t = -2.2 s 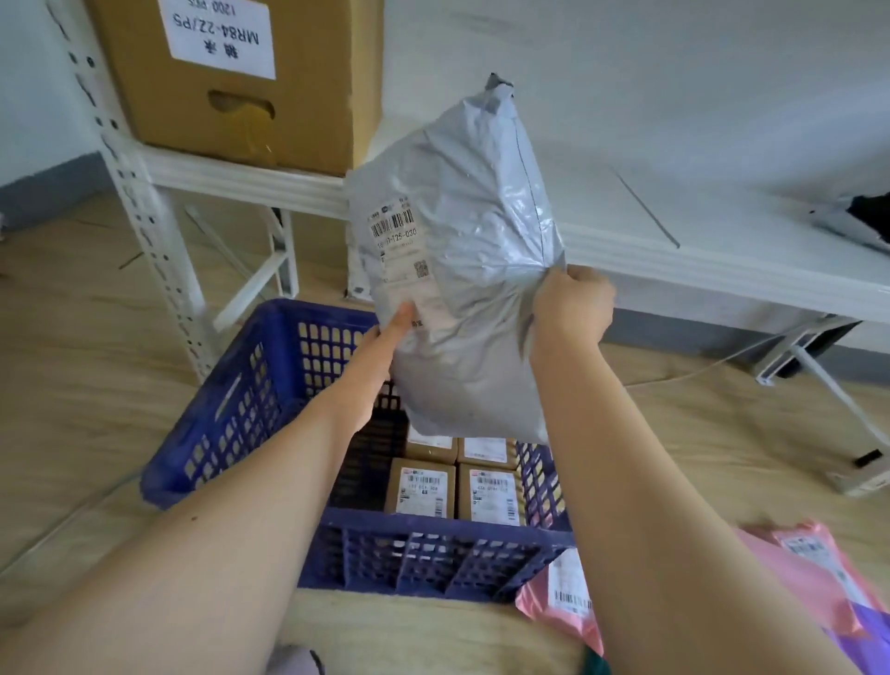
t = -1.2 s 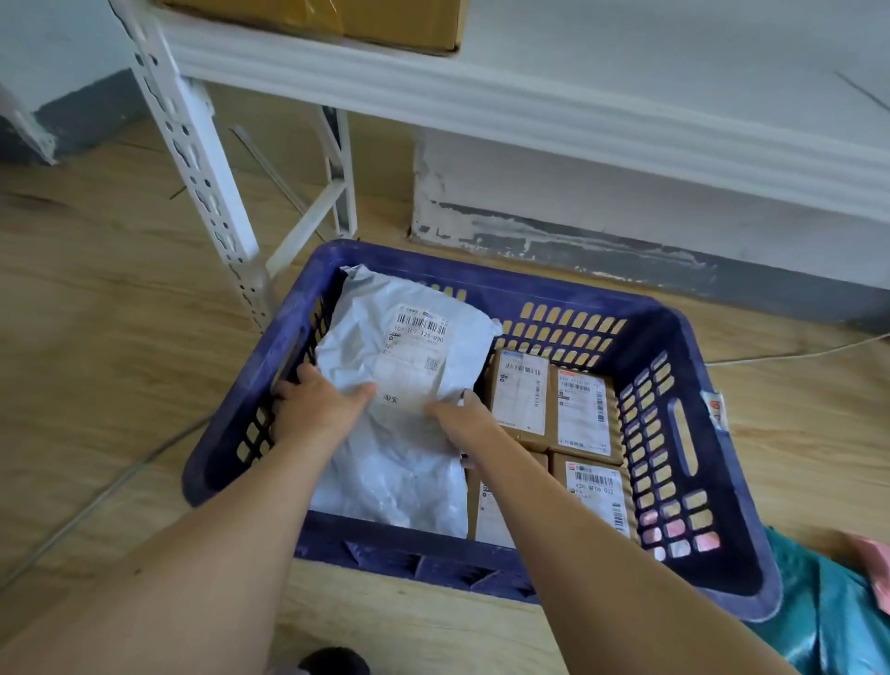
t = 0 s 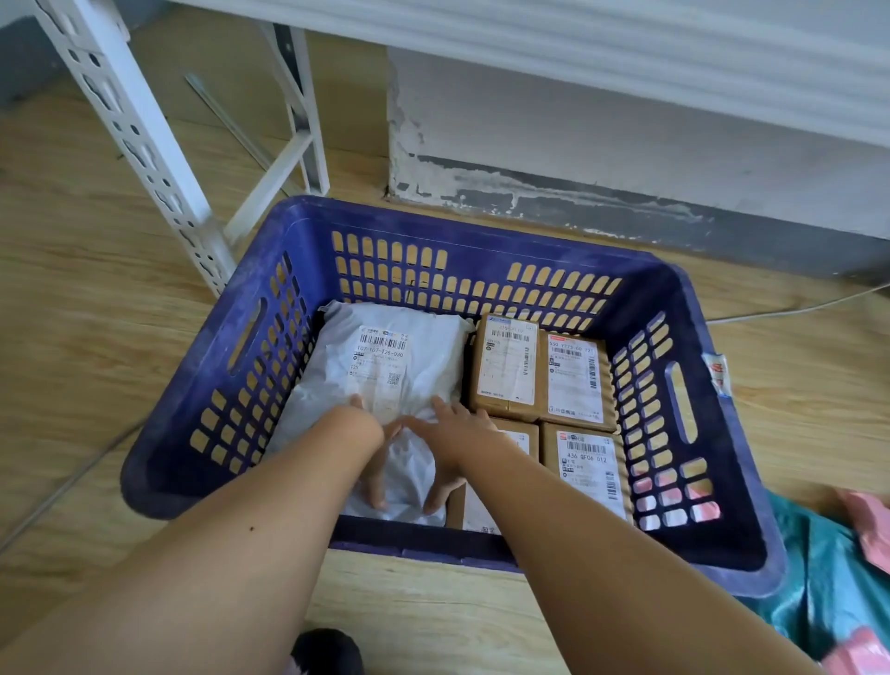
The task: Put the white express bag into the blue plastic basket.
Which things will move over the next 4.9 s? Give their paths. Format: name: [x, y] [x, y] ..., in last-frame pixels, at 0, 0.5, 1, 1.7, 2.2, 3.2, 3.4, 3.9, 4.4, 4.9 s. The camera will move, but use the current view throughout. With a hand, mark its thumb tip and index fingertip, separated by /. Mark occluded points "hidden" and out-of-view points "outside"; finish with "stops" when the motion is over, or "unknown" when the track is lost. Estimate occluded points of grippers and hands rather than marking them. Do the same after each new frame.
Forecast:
white express bag: [378, 397] [388, 365] stops
left hand: [384, 495]/[395, 400] [454, 395]/[448, 381] [614, 393]/[611, 393] outside outside/[875, 643] outside outside outside outside outside
right hand: [432, 507]/[403, 407] [489, 402]/[478, 380] [668, 419]/[630, 392] outside outside outside outside outside outside outside

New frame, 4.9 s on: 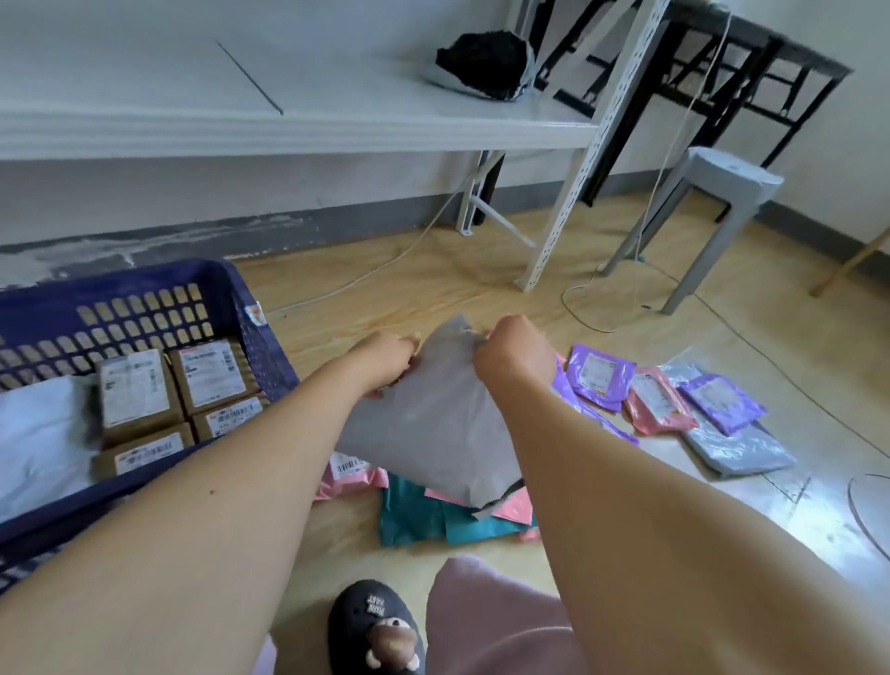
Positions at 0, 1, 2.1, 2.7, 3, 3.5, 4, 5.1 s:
white express bag: [438, 418] [432, 335] [329, 279] [99, 294] [28, 359] outside [17, 466] [15, 490]
left hand: [417, 334]/[421, 364] [400, 344]/[374, 378] [262, 346]/[257, 315] outside outside outside outside [13, 561]/outside
right hand: [493, 346]/[494, 338] [521, 326]/[505, 327] [416, 272]/[442, 296] [168, 298]/[199, 307] [104, 360]/[128, 370] [20, 441]/[36, 441] [38, 465]/[71, 472] [67, 508]/[25, 439]

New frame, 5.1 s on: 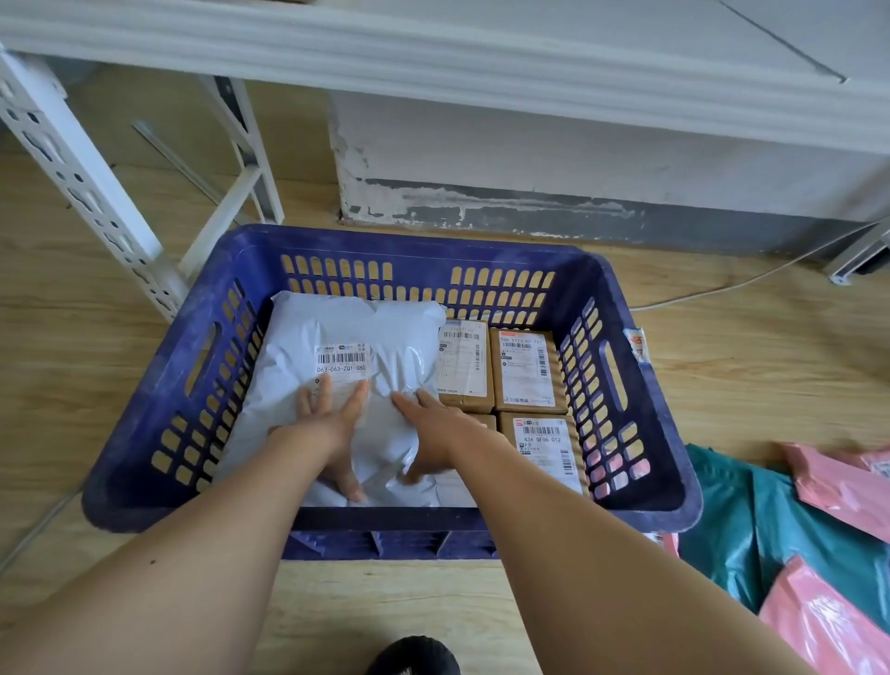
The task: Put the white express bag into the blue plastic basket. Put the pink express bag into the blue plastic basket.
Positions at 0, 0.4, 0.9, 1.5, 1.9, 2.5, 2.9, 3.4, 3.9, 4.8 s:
white express bag: [341, 392] [338, 374] stops
pink express bag with orange handwriting: [827, 623] [827, 623] [827, 623] [827, 623] [827, 623] [827, 623] outside outside outside [812, 467]
left hand: [357, 500]/[362, 376] [360, 425]/[376, 383] [571, 381]/[574, 346] [835, 460]/[845, 434] [852, 541]/[862, 508] [718, 603]/[730, 550] [707, 600]/[711, 554] [741, 582]/[729, 542] [834, 506]/[785, 527] [727, 464]/[734, 453]
right hand: [408, 477]/[392, 386] [459, 418]/[446, 369] [664, 426]/[639, 376] outside outside [795, 659]/[783, 580] [765, 653]/[772, 623] outside outside [839, 556]/[838, 530]

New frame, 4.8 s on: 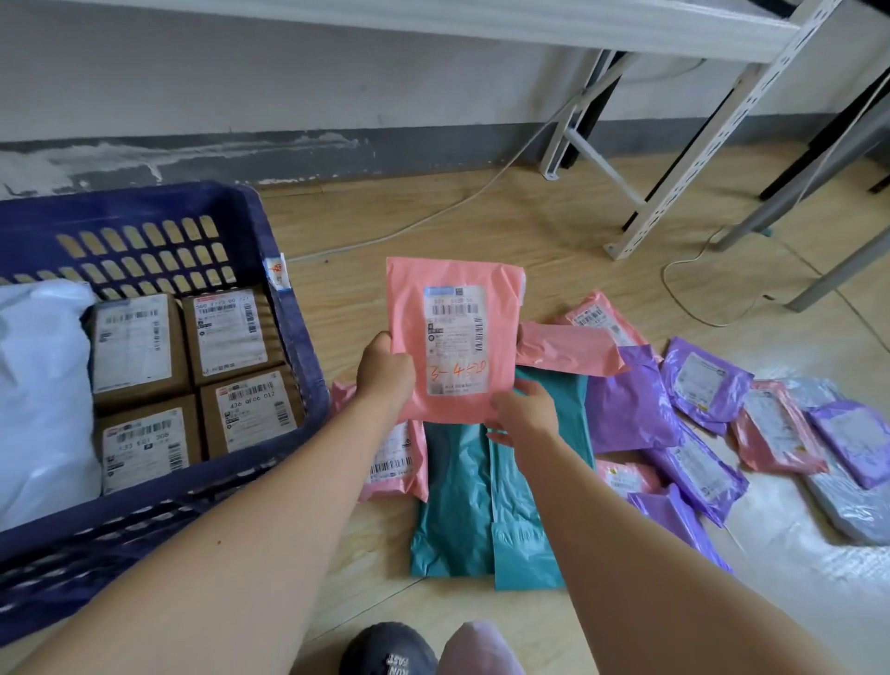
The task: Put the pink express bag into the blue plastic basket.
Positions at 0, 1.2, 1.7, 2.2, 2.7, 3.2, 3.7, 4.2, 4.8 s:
pink express bag with orange handwriting: [453, 338] outside [98, 333] [174, 329] [162, 339] [173, 340] [196, 323] [161, 303] [188, 343]
left hand: [396, 360]/[408, 347] outside [51, 351]/[49, 318] [119, 363]/[137, 318] [85, 378]/[110, 345] [99, 370]/[97, 319] [132, 369]/[157, 365] [61, 299]/[71, 316] [139, 359]/[141, 305]
right hand: [497, 402]/[507, 381] [123, 337]/[127, 291] [210, 344]/[214, 305] [217, 393]/[206, 354] [190, 408]/[168, 351] [220, 390]/[220, 335] [203, 362]/[225, 361] [194, 289]/[160, 281] [190, 391]/[198, 330]

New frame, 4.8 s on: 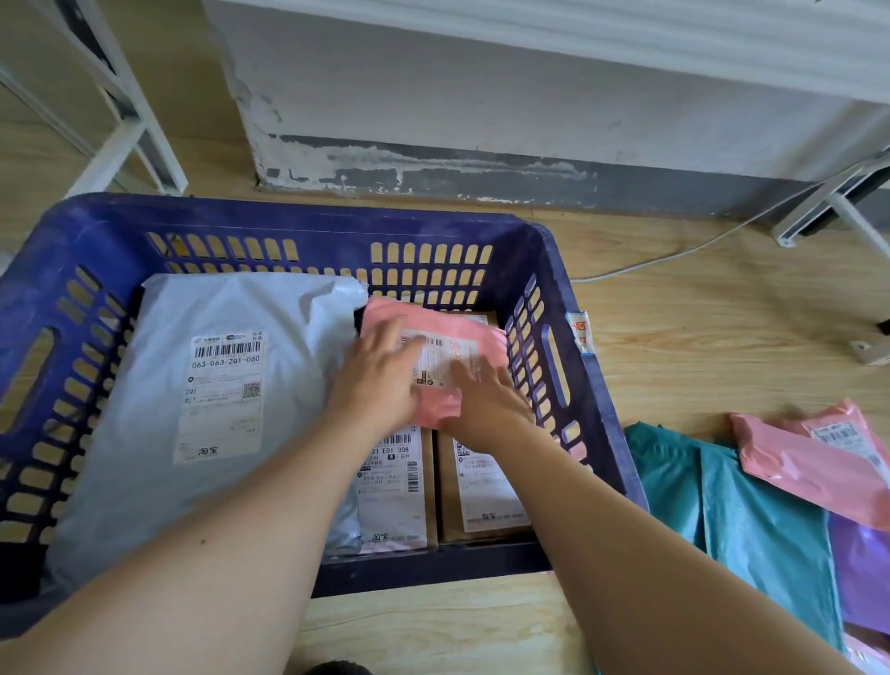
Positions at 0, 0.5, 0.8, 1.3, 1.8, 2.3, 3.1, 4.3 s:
small pink express bag: [815, 470] [815, 470] [815, 470] [815, 470] [815, 470] [815, 470] [815, 470] [808, 494]
left hand: [412, 376]/[423, 323] [441, 432]/[423, 334] [421, 386]/[407, 318] [439, 409]/[419, 311] [582, 354]/[591, 300] [778, 469]/[786, 431] [707, 507]/[710, 465] [849, 533]/[819, 430]
right hand: [442, 416]/[452, 354] [460, 426]/[454, 343] [484, 395]/[469, 331] [493, 384]/[472, 319] [681, 400]/[650, 348] [887, 508]/[847, 458] [784, 539]/[767, 524] outside

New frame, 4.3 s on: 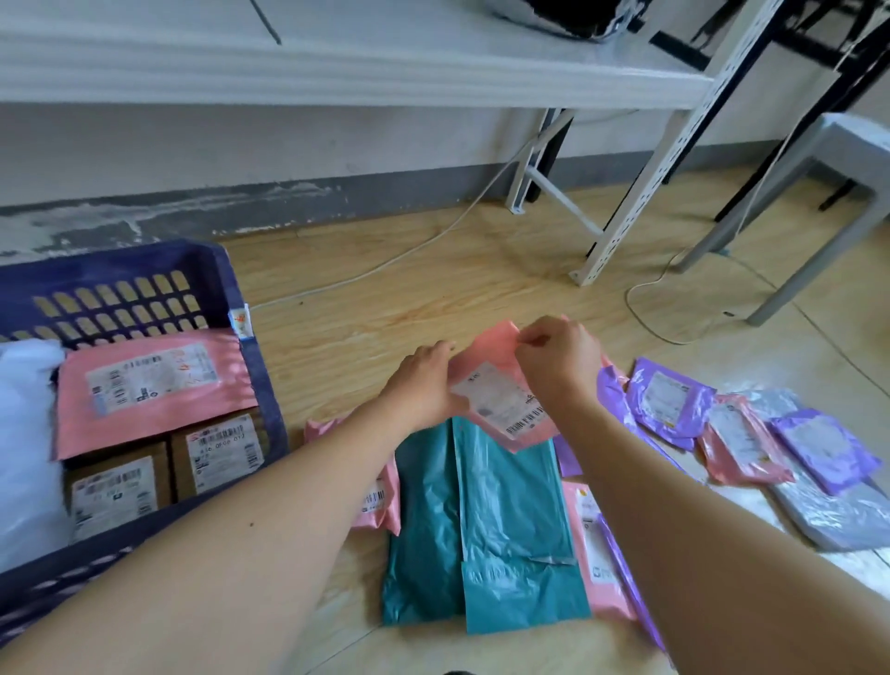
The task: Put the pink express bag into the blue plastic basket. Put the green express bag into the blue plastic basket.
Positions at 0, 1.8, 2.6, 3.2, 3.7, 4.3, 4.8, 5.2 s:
small pink express bag: [501, 390] [112, 384] [138, 472] [165, 487] [162, 474] stops
left hand: [469, 404]/[452, 339] [29, 405]/[33, 404] [74, 497]/[20, 459] [111, 540]/[142, 437] [100, 533]/[119, 453] [197, 361]/[212, 322] [414, 426]/[427, 391] [448, 503]/[465, 472]
right hand: [532, 343]/[516, 334] [168, 391]/[168, 387] [182, 476]/[163, 453] [221, 485]/[199, 442] [203, 456]/[193, 435] [329, 369]/[302, 364] [484, 409]/[461, 408] [484, 495]/[476, 495]

